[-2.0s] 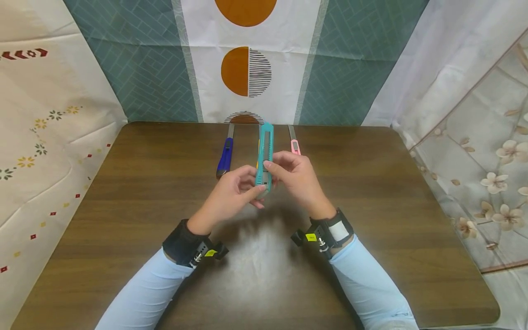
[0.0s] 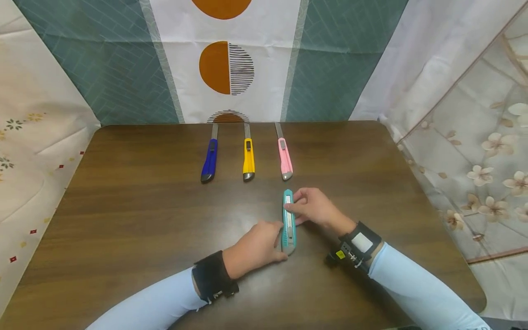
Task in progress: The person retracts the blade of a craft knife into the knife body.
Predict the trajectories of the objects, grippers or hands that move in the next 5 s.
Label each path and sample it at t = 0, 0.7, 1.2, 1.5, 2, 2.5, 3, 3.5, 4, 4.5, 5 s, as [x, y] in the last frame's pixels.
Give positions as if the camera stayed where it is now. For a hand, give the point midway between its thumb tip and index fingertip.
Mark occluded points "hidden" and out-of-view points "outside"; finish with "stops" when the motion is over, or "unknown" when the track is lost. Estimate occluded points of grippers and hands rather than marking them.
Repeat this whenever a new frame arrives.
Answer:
teal craft knife: [289, 222] [292, 224] [291, 225] [292, 224] [291, 217] [291, 216] [290, 216] [295, 224] [299, 225] [286, 213] [280, 211]
left hand: [285, 246] [287, 247] [287, 248] [287, 248] [287, 240] [286, 240] [287, 239] [286, 234] [286, 230] [284, 223] [280, 217]
right hand: [285, 206] [290, 209] [290, 209] [291, 210] [290, 204] [290, 203] [291, 203] [289, 204] [286, 207] [283, 194] [279, 192]

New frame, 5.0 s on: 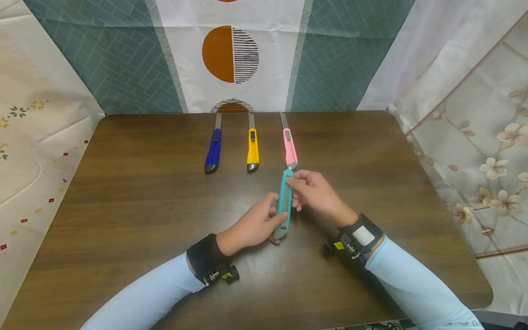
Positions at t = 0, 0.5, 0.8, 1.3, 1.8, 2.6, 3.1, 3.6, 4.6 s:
teal craft knife: [284, 204] [280, 202] [282, 198] [280, 194] [280, 188] [282, 181] [280, 179] [280, 174] [276, 167]
left hand: [284, 210] [283, 208] [283, 206] [281, 206] [276, 205] [275, 197] [272, 194] [271, 188] [266, 182]
right hand: [284, 184] [279, 183] [281, 178] [277, 189] [274, 199] [275, 188] [272, 187] [271, 181] [267, 174]

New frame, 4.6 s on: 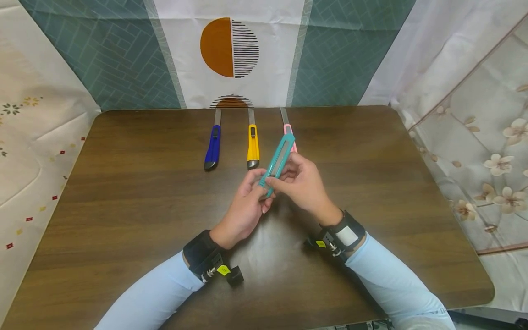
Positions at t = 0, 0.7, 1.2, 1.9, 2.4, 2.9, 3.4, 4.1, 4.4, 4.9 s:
teal craft knife: [277, 165] [272, 167] [277, 173] [293, 205] [295, 206] stops
pink craft knife: [288, 130] [288, 130] [288, 130] [288, 130] [288, 130] [288, 130] [288, 146] [296, 141] [288, 145] [263, 190]
left hand: [267, 181] [270, 184] [271, 186] [291, 223] [295, 224] [288, 210] [269, 206] [264, 204] [266, 191] [269, 186]
right hand: [268, 172] [267, 174] [271, 178] [292, 203] [294, 204] [300, 182] [291, 131] [293, 128] [282, 125] [263, 146]

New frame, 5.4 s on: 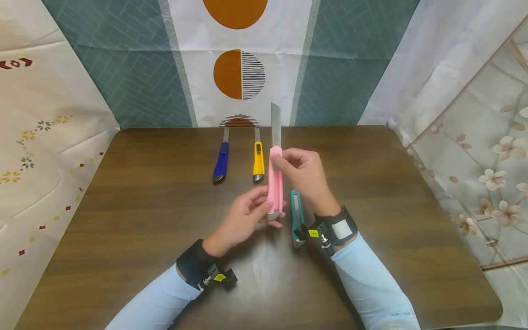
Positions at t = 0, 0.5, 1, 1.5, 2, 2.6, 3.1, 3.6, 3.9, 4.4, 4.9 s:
right hand: [269, 159] [269, 158] [267, 158] [266, 158] [267, 164] [264, 165] [262, 167] [263, 169] [266, 175] [264, 178] [264, 181]

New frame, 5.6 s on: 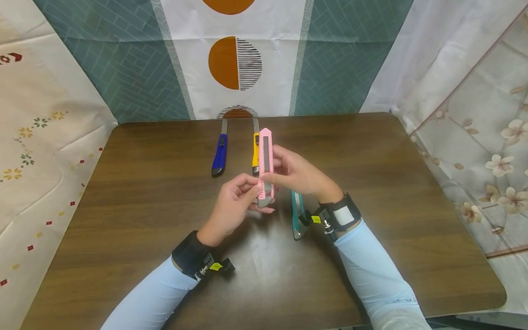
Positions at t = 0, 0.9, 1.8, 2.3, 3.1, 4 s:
pink craft knife: [266, 168] [265, 167] [279, 198] [283, 209] [283, 209] [283, 215]
left hand: [262, 186] [261, 186] [276, 219] [283, 232] [281, 226] [260, 218]
right hand: [257, 168] [256, 167] [277, 182] [277, 192] [273, 173] [253, 141]

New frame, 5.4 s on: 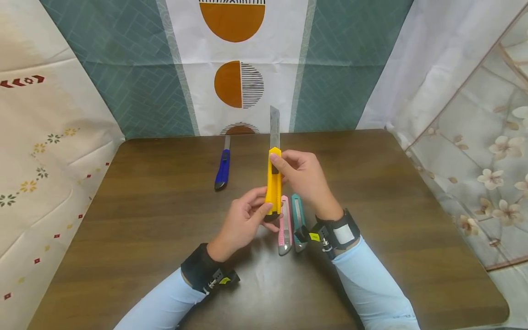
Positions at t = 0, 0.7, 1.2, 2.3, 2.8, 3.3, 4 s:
yellow craft knife: [274, 179] [274, 180] [273, 181] [269, 180] [267, 178] [266, 178] [263, 176]
left hand: [273, 199] [274, 200] [273, 199] [269, 196] [267, 195] [264, 198] [261, 196]
right hand: [267, 161] [267, 161] [265, 162] [259, 162] [258, 163] [258, 171] [257, 172]

